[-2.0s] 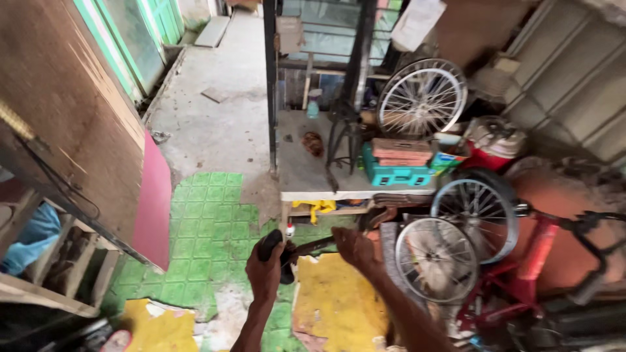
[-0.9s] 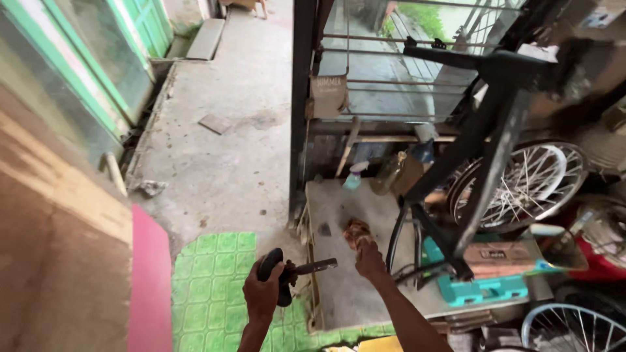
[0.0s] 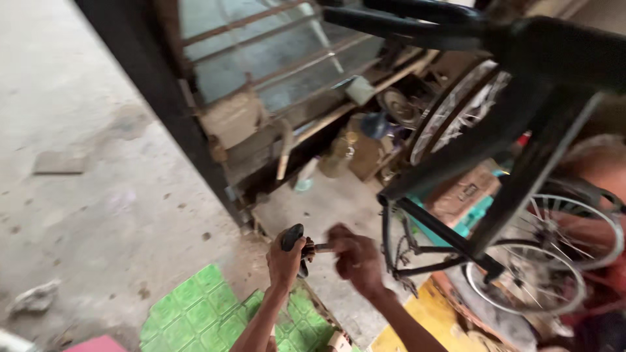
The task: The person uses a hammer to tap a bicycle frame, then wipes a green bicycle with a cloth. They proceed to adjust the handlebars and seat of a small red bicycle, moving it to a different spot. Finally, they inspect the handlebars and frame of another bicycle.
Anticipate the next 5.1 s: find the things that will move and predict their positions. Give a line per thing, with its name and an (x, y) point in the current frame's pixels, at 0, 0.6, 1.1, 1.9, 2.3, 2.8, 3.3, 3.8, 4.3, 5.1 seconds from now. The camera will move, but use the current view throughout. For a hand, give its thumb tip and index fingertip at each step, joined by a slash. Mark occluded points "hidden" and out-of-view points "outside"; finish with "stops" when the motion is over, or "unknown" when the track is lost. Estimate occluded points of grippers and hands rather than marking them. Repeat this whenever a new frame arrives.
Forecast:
black bicycle saddle with seatpost: (296, 246) (313, 254) (313, 259) (331, 260) (322, 257) (327, 245) (343, 260) (334, 254) (342, 269) (341, 257)
dirty brown rag: (342, 246) (329, 263) (351, 253) (349, 277) (344, 269) (341, 253) (364, 263) (398, 254) (358, 276) (356, 258)
left hand: (302, 239)/(296, 230) (320, 247)/(312, 237) (314, 254)/(307, 246) (337, 260)/(328, 249) (324, 269)/(321, 243) (345, 241)/(339, 243) (364, 275)/(356, 250) (348, 257)/(345, 239) (358, 272)/(351, 256) (348, 237)/(347, 245)
right hand: (345, 255)/(345, 242) (328, 268)/(329, 257) (349, 266)/(343, 260) (343, 287)/(346, 282) (339, 283)/(336, 274) (346, 261)/(347, 254) (373, 296)/(376, 284) (413, 290)/(423, 262) (359, 292)/(358, 287) (371, 282)/(370, 261)

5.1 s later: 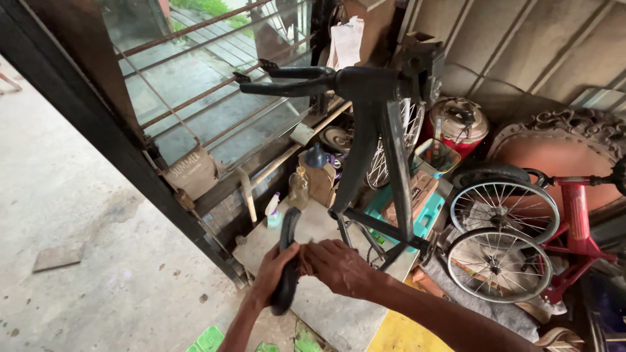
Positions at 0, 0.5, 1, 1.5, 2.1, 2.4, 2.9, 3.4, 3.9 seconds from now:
black bicycle saddle with seatpost: (288, 260) (316, 273) (368, 289) (402, 326) outside outside outside outside outside
dirty brown rag: (308, 262) (353, 288) (402, 311) outside outside outside outside outside outside
left hand: (294, 244)/(297, 252) (331, 273)/(327, 260) (380, 303)/(380, 276) outside/(424, 331) outside outside outside outside outside
right hand: (311, 272)/(307, 256) (340, 273)/(342, 297) (391, 290)/(385, 321) (415, 351)/outside outside outside outside outside outside

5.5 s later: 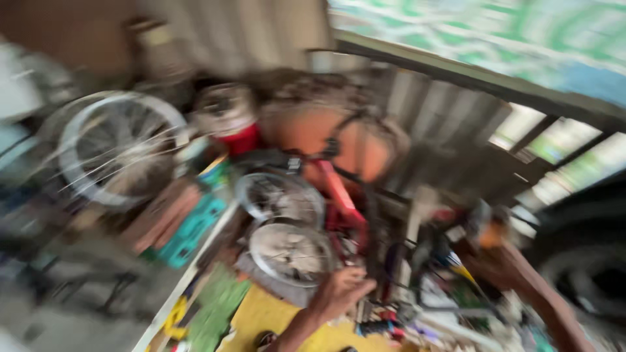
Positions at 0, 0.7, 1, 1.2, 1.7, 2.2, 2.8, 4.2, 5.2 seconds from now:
black bicycle saddle with seatpost: (373, 269) (245, 273) (179, 308) (152, 342) outside (28, 303) hidden hidden hidden
dirty brown rag: hidden (299, 293) (252, 299) (250, 301) (250, 290) (215, 301) (172, 284) (221, 315) outside
small green plastic bottle: (146, 255) (146, 255) (146, 255) (146, 255) (146, 255) (146, 255) (146, 255) (201, 296) outside
left hand: (372, 284)/(367, 277) (257, 287)/(260, 287) (188, 323)/(189, 328) outside outside (48, 299)/(37, 313) (67, 299)/(50, 301) (175, 338)/(178, 320) outside
right hand: (466, 262)/(475, 268) (288, 307)/(300, 293) (239, 312)/(259, 300) (241, 308)/(257, 305) (238, 293)/(252, 293) (205, 301)/(213, 301) (163, 281)/(166, 276) (209, 310)/(218, 320) outside

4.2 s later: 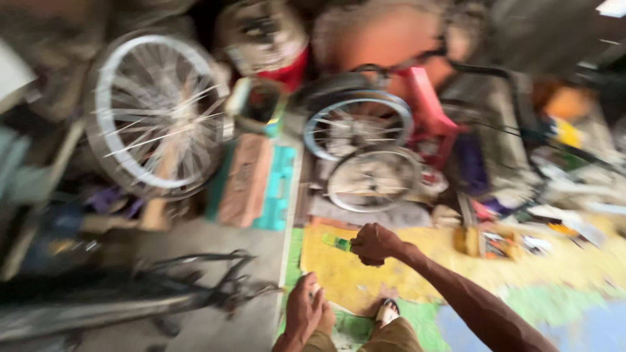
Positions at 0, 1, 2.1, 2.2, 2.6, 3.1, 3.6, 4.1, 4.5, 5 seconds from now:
dirty brown rag: (366, 252) outside outside outside outside outside outside outside outside outside
small green plastic bottle: (337, 242) outside outside outside outside outside outside outside outside outside
left hand: (322, 290)/(314, 274) outside/(593, 344) outside outside outside outside outside outside outside outside
right hand: (351, 252)/(363, 258) outside outside outside outside outside outside outside outside outside

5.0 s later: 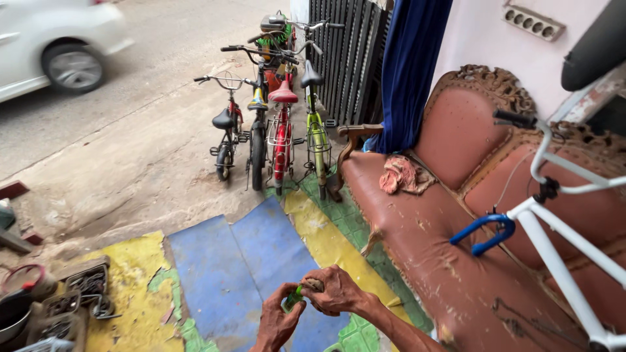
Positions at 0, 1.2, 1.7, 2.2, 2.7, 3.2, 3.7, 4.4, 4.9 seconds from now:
dirty brown rag: (315, 287) (325, 127) (331, 108) (354, 104) (379, 112) (393, 116) (384, 112) (294, 127) (235, 204)
small green plastic bottle: (292, 298) (309, 128) (321, 108) (346, 101) (370, 114) (386, 117) hidden hidden hidden
left hand: (302, 302)/(299, 289) (308, 139)/(305, 132) (323, 118)/(319, 109) (340, 111)/(336, 105) (338, 117)/(333, 113) (340, 131)/(335, 129) (338, 128)/(332, 125) (289, 139)/(275, 136) (237, 204)/(234, 212)
right hand: (303, 292)/(305, 285) (319, 125)/(320, 127) (326, 107)/(328, 106) (350, 102)/(351, 101) (374, 109)/(376, 110) (388, 113)/(392, 116) (379, 105)/(383, 110) (292, 124)/(287, 126) (239, 194)/(233, 202)

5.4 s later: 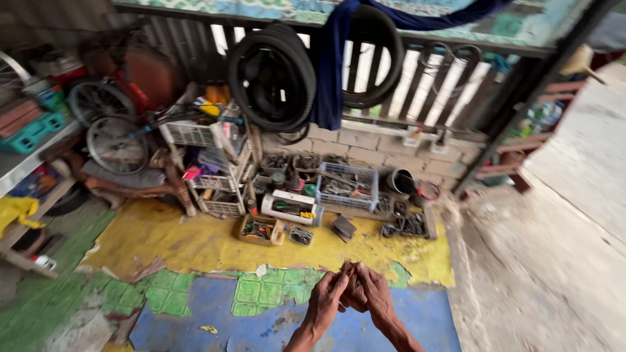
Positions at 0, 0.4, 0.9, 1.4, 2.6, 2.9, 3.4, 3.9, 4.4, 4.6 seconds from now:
dirty brown rag: (350, 286) (325, 252) (349, 238) (433, 262) outside outside outside outside outside outside
left hand: (345, 276)/(344, 286) (326, 245)/(323, 250) (347, 231)/(337, 234) (432, 256)/(429, 251) outside outside outside outside unknown
right hand: (359, 267)/(348, 279) (324, 260)/(326, 239) (362, 227)/(355, 223) (445, 254)/(440, 251) outside outside outside outside unknown

